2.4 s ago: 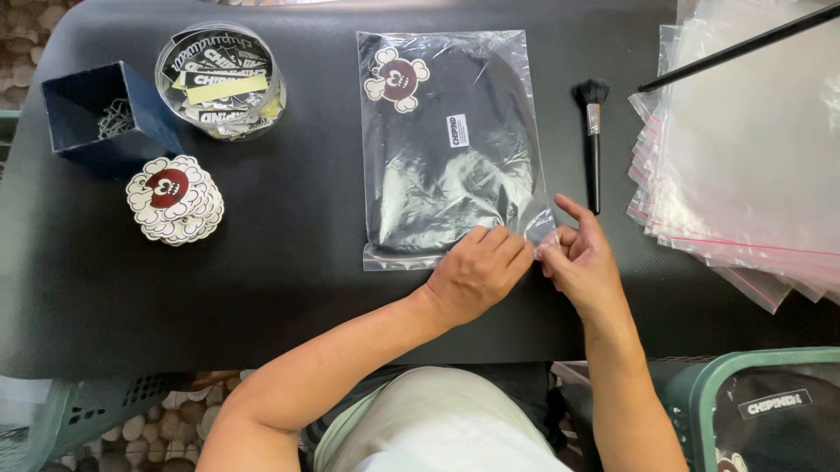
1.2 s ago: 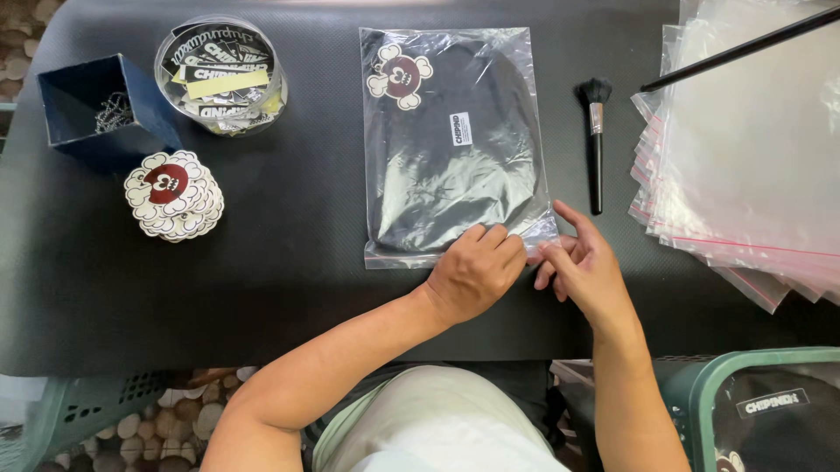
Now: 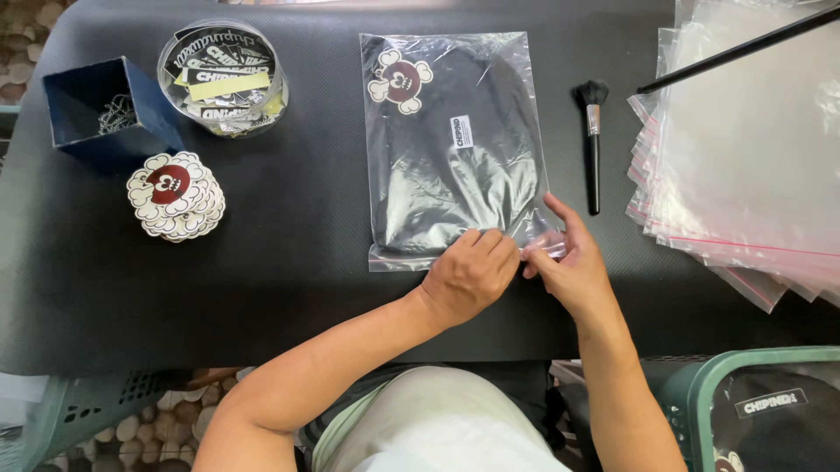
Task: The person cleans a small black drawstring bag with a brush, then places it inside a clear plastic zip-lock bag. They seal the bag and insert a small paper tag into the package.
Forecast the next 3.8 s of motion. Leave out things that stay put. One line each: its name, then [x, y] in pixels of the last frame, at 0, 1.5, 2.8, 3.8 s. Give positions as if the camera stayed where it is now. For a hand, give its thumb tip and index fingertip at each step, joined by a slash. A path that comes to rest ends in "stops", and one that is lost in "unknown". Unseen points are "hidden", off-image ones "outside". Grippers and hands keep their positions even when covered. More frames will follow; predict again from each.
clear zip-lock bag containing a black pouch with skull tag: [455, 151] [457, 154] [467, 209] [441, 244]
left hand: [510, 252]/[505, 260] [501, 253]/[490, 263] [561, 144]/[577, 129] [372, 147]/[354, 142]
right hand: [531, 249]/[547, 197] [547, 246]/[563, 222] [520, 266]/[544, 258] [411, 143]/[395, 101]

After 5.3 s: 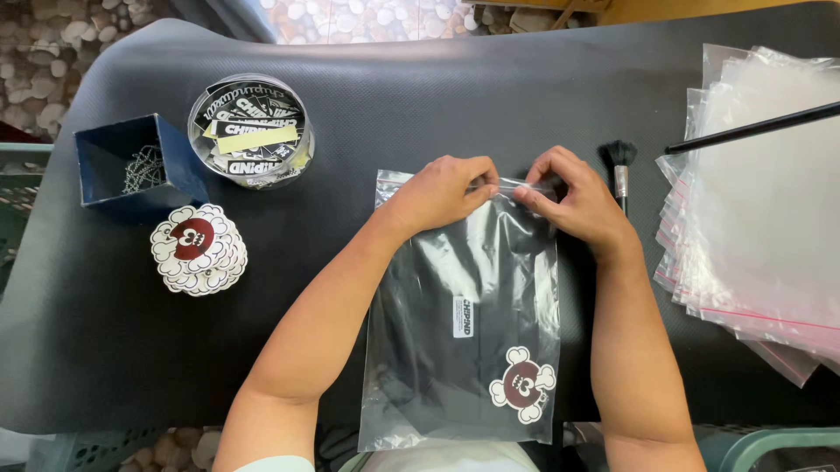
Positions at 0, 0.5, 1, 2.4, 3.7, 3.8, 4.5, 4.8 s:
left hand: [491, 195]/[487, 190] [486, 199]/[483, 197] [480, 196]/[473, 198] [500, 193]/[495, 194] [506, 189]/[507, 191] [507, 190]/[506, 191] [500, 183]/[501, 191] [498, 182]/[500, 191]
right hand: [518, 194]/[530, 184] [527, 197]/[543, 207] [550, 188]/[547, 172] [544, 191]/[538, 166] [539, 182]/[534, 183] stops

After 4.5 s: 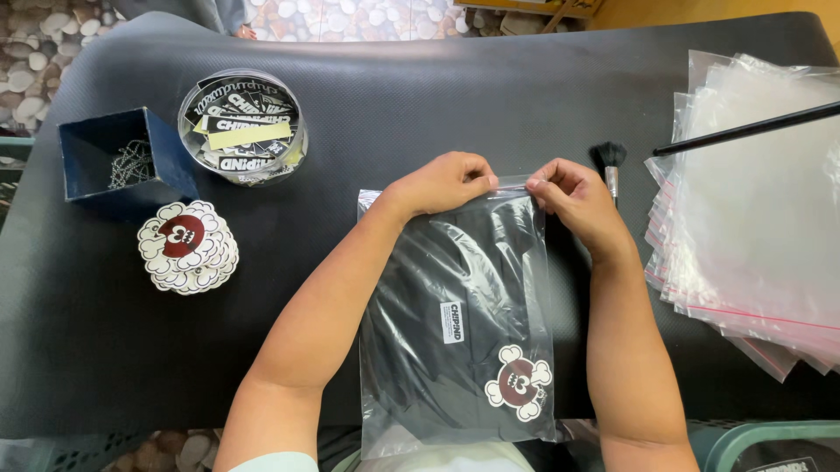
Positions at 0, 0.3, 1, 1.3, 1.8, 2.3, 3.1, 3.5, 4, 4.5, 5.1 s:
left hand: [494, 182]/[496, 190] [493, 181]/[494, 190] [500, 184]/[492, 191] [501, 192]/[496, 192] [504, 190]/[497, 191] [503, 190]/[496, 191] [501, 189]/[495, 189] [508, 189]/[502, 187] [502, 185]/[503, 187] [502, 188]/[502, 188] [470, 182]/[467, 190]
right hand: [527, 184]/[528, 186] [528, 179]/[528, 184] [518, 186]/[521, 184] [521, 184]/[522, 184] [518, 183]/[518, 179] [508, 187]/[511, 187] [525, 183]/[528, 179] [526, 182]/[527, 179] [537, 176]/[537, 182] [522, 174]/[516, 174] [525, 180]/[524, 183]

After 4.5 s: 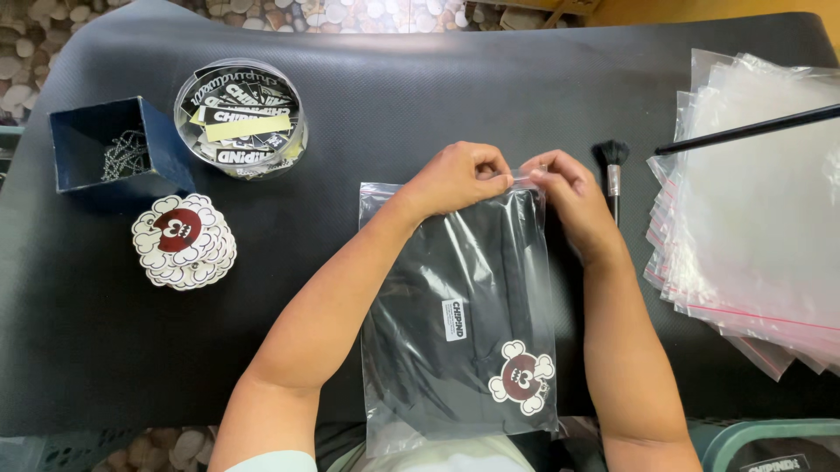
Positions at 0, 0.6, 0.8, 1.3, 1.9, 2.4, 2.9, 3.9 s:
left hand: [507, 185]/[506, 185] [475, 179]/[471, 186] [475, 177]/[474, 184] [477, 177]/[476, 183] [467, 180]/[462, 181] [459, 177]/[452, 184] [438, 174]/[431, 181] [442, 168]/[432, 177]
right hand: [527, 171]/[520, 171] [529, 177]/[528, 180] [529, 174]/[527, 173] [528, 178]/[530, 180] [525, 179]/[526, 179] [525, 180]/[527, 177] [528, 179]/[530, 177] [537, 176]/[538, 174]

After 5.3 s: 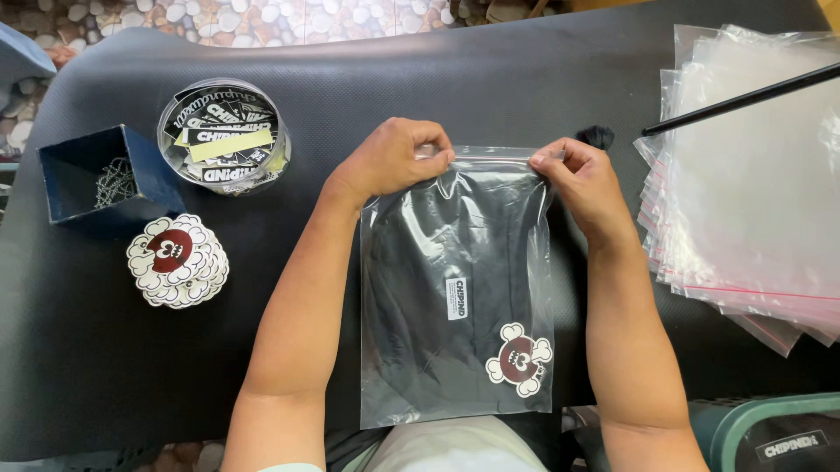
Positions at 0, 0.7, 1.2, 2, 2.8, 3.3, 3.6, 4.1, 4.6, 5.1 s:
left hand: [449, 162]/[445, 161] [473, 163]/[474, 142] [467, 165]/[481, 142] [478, 170]/[474, 166] [478, 170]/[478, 168] [481, 168]/[478, 167] [487, 169]/[480, 172] [487, 172]/[478, 175] [465, 171]/[456, 172] [443, 170]/[436, 172]
right hand: [531, 159]/[532, 157] [516, 158]/[517, 157] [517, 160]/[517, 160] [511, 161]/[512, 160] [509, 163]/[511, 160] [513, 162]/[513, 159] [508, 162]/[514, 145] [504, 166]/[521, 142] stops

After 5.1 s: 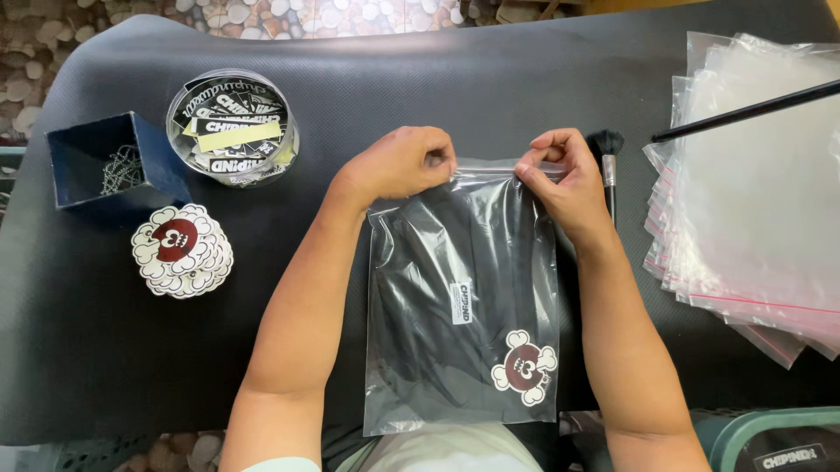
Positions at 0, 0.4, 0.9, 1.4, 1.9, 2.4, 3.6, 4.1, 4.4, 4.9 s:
clear zip-lock bag containing a black pouch with skull tag: [462, 290] [463, 288] [464, 286] [463, 286] [462, 284] [460, 283] [452, 264] [457, 270] [452, 258] [451, 231]
left hand: [452, 170]/[445, 171] [424, 167]/[418, 170] [432, 153]/[423, 161] [436, 164]/[428, 162] [442, 163]/[435, 164] [451, 161]/[449, 160] [430, 136]/[424, 122] [524, 417]/[522, 342] [510, 414]/[520, 381] [393, 371]/[399, 344]
right hand: [518, 165]/[537, 142] [523, 164]/[542, 142] [526, 163]/[545, 142] [525, 162]/[545, 142] [526, 162]/[545, 142] [525, 160]/[543, 142] [530, 157]/[531, 143] [531, 158]/[523, 150] [545, 153]/[535, 138] [596, 217]/[597, 203]

